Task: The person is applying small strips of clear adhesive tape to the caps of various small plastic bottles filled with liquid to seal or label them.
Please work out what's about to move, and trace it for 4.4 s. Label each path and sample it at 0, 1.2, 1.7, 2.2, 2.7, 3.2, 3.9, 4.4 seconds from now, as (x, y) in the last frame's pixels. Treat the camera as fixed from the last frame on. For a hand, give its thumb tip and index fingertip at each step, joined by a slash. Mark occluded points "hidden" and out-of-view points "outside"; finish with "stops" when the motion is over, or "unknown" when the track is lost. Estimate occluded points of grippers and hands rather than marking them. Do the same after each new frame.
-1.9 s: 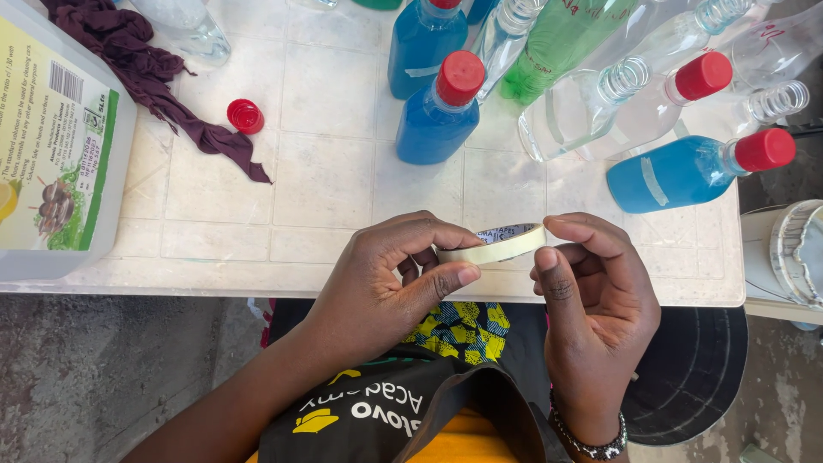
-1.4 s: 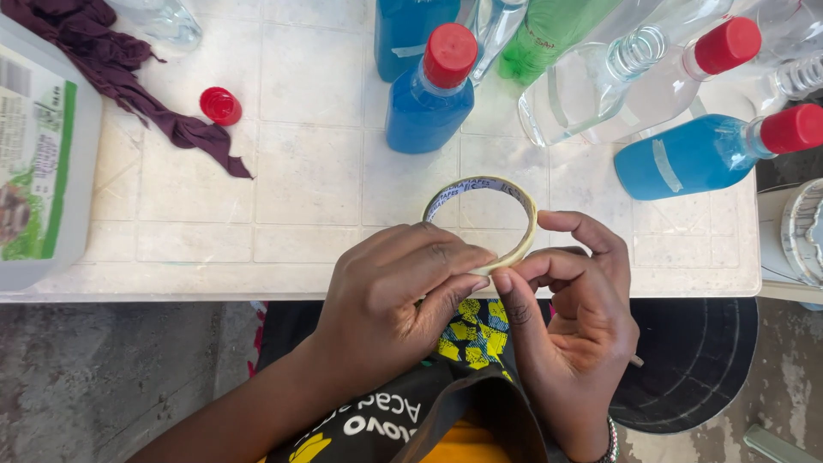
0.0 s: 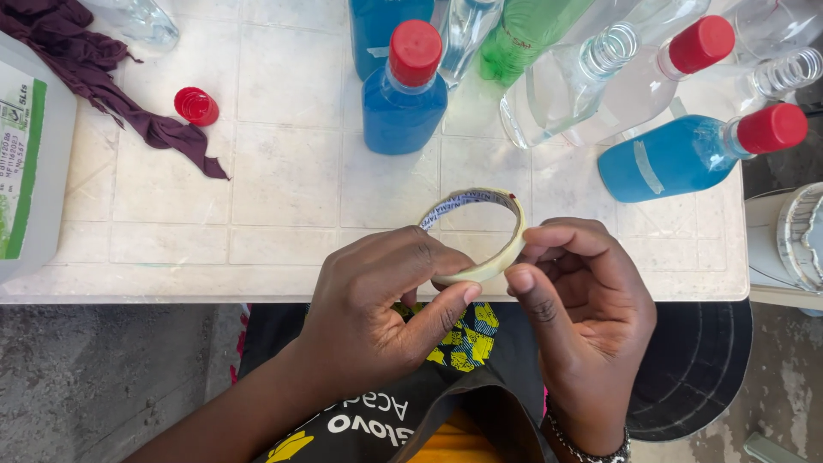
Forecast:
roll of masking tape: (472, 235) (449, 261) (447, 260) (445, 260) (442, 261) stops
left hand: (471, 284)/(472, 273) (434, 312)/(434, 297) (431, 304)/(431, 292) (431, 305)/(427, 290) (428, 303)/(423, 291) (432, 303)/(427, 285) (431, 294)/(429, 279) (428, 294)/(424, 278)
right hand: (515, 264)/(534, 240) (480, 297)/(471, 299) (475, 295)/(469, 294) (469, 292)/(463, 296) (476, 293)/(460, 301) (482, 291)/(463, 297) stops

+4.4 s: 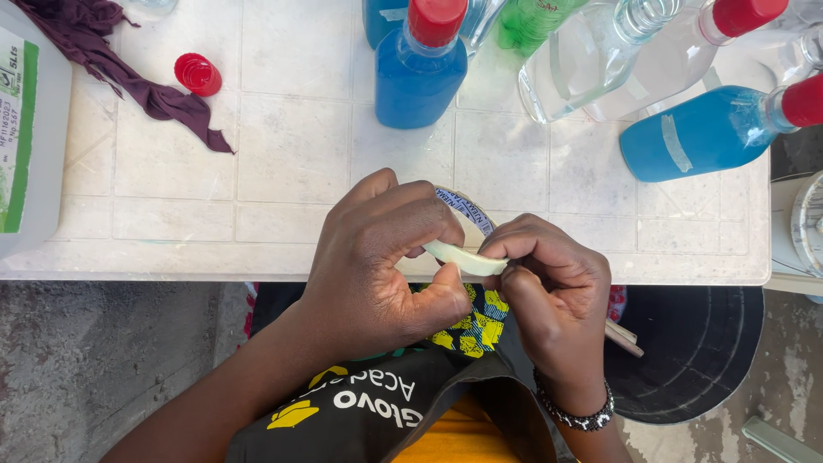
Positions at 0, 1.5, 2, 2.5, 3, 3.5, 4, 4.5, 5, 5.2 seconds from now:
roll of masking tape: (459, 233) (452, 265) (489, 250) (431, 224) (417, 215) (417, 221) (408, 241) (380, 269) (408, 274) (409, 254)
strip of tape: hidden hidden hidden (520, 280) (492, 241) (486, 247) (475, 272) (470, 271) (464, 270) (476, 261)
left hand: (446, 273)/(443, 257) (460, 231)/(464, 207) (498, 305)/(435, 301) (477, 266)/(407, 292) (456, 246)/(416, 276) (452, 250)/(418, 273) (445, 262)/(392, 288) (431, 261)/(364, 287) (431, 250)/(388, 289) (431, 261)/(424, 274)
right hand: (501, 271)/(480, 271) (523, 267)/(521, 271) (559, 259)/(550, 252) (554, 294)/(553, 307) (545, 250)/(524, 197) (490, 250)/(483, 235) (461, 267)/(465, 272) (438, 290)/(444, 296) (457, 274)/(468, 269) (465, 266)/(471, 253)

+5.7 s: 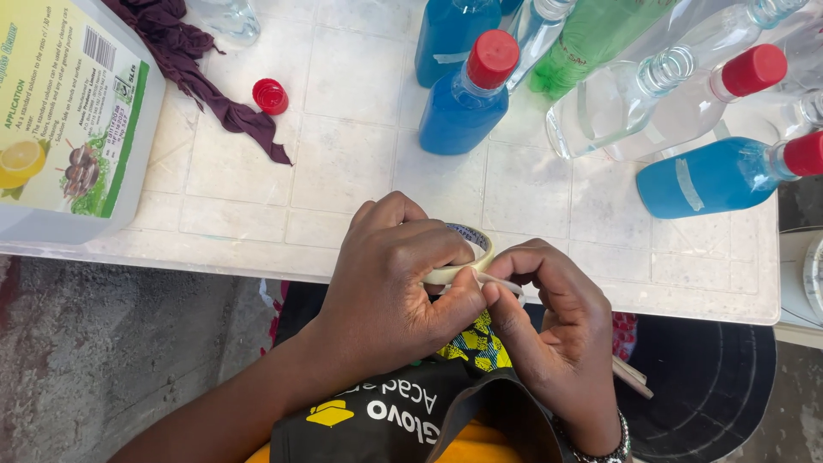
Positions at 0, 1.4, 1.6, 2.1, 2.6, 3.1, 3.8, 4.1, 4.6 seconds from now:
roll of masking tape: (450, 255) (387, 254) (302, 147) (349, 128) (360, 132) stops
strip of tape: (499, 283) hidden (469, 239) (465, 227) (458, 223) (467, 188) (459, 132) stops
left hand: (479, 279)/(459, 280) (390, 252)/(392, 274) (324, 169)/(327, 172) (355, 177)/(299, 110) (447, 221)/(448, 178) (447, 180)/(446, 177) (436, 129)/(426, 133) (434, 124)/(425, 126) (428, 121)/(417, 101)
right hand: (491, 284)/(488, 285) (448, 301)/(458, 305) (471, 238)/(476, 235) (469, 224)/(470, 211) (461, 225)/(480, 212) (485, 194)/(489, 198) (478, 136)/(487, 146) (478, 132)/(492, 139) (482, 135)/(505, 94)

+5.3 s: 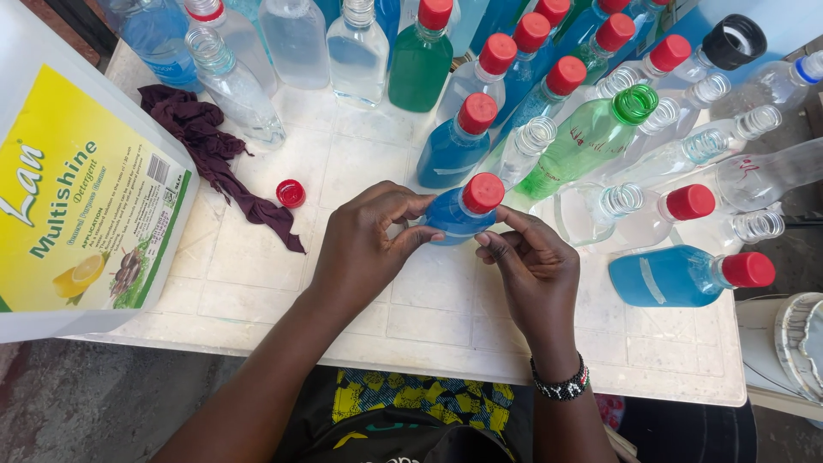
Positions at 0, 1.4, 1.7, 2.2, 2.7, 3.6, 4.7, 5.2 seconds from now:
red-capped bottle of blue liquid: (462, 211) (437, 221) (372, 175) (328, 84) (315, 74) (313, 81) hidden (297, 83)
uncapped clear bottle: (359, 54) (359, 54) (359, 54) (359, 54) (359, 54) (359, 54) (376, 113) (458, 175)
strip of tape: (458, 235) hidden hidden hidden hidden hidden hidden (291, 93)
left hand: (437, 233)/(437, 196) (446, 253)/(440, 195) (398, 200)/(369, 158) (350, 112)/(304, 85) (348, 94)/(299, 60) (282, 33)/outside (369, 79)/(377, 48) (442, 195)/(439, 165)
right hand: (482, 238)/(494, 207) (477, 251)/(477, 218) (470, 268)/(463, 233) (468, 306)/(456, 285) (464, 315)/(451, 296) (469, 325)/(456, 304) (479, 337)/(471, 318) (500, 332)/(493, 312)

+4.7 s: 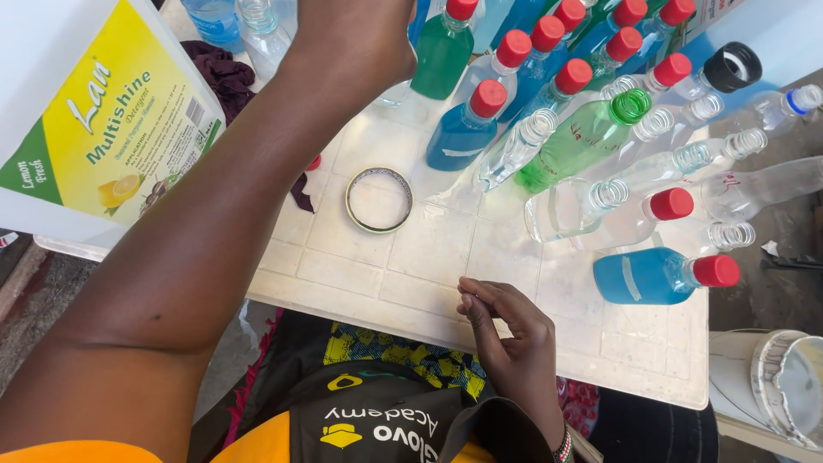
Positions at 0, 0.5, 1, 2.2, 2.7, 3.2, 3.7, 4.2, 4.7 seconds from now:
roll of masking tape: (378, 199) (378, 199) (378, 199) (378, 199) (381, 200) (426, 239) (476, 282) (505, 281) (484, 297)
uncapped clear bottle: (396, 90) (465, 148) hidden (484, 201) stops
left hand: (394, 57)/(405, 28) (447, 164)/(447, 134) (497, 188)/(502, 161) (405, 449)/(414, 444) (368, 414)/(377, 408) (315, 376)/(277, 380) (316, 359)/(301, 354) (268, 374)/(284, 369) (483, 314)/(478, 300)
right hand: (464, 301)/(459, 284) (483, 300)/(479, 282) (486, 300)/(483, 282) (433, 283)/(427, 255) (379, 240)/(358, 210) (448, 282)/(448, 239) (519, 322)/(485, 302) (544, 331)/(512, 331) (542, 309)/(506, 295)

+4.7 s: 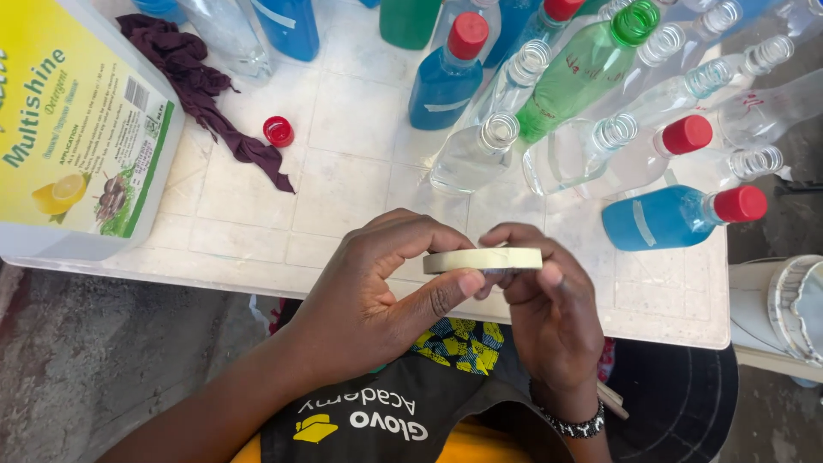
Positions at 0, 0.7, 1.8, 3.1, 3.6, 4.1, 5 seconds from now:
roll of masking tape: (482, 261) (455, 232) (461, 238) (455, 273) (425, 253) (426, 251) (393, 278)
strip of tape: hidden hidden hidden (502, 272) (477, 269) (466, 269) hidden
left hand: (479, 282)/(474, 266) (468, 269)/(472, 273) (482, 278)/(484, 278) (461, 292)/(462, 290) (443, 272)/(421, 297) (447, 275)/(419, 296) (419, 278)/(410, 294)
right hand: (546, 267)/(507, 255) (479, 274)/(497, 269) (514, 267)/(511, 275) (522, 269)/(513, 276) (513, 275)/(507, 272) (460, 281)/(463, 269) (436, 304)/(431, 309)

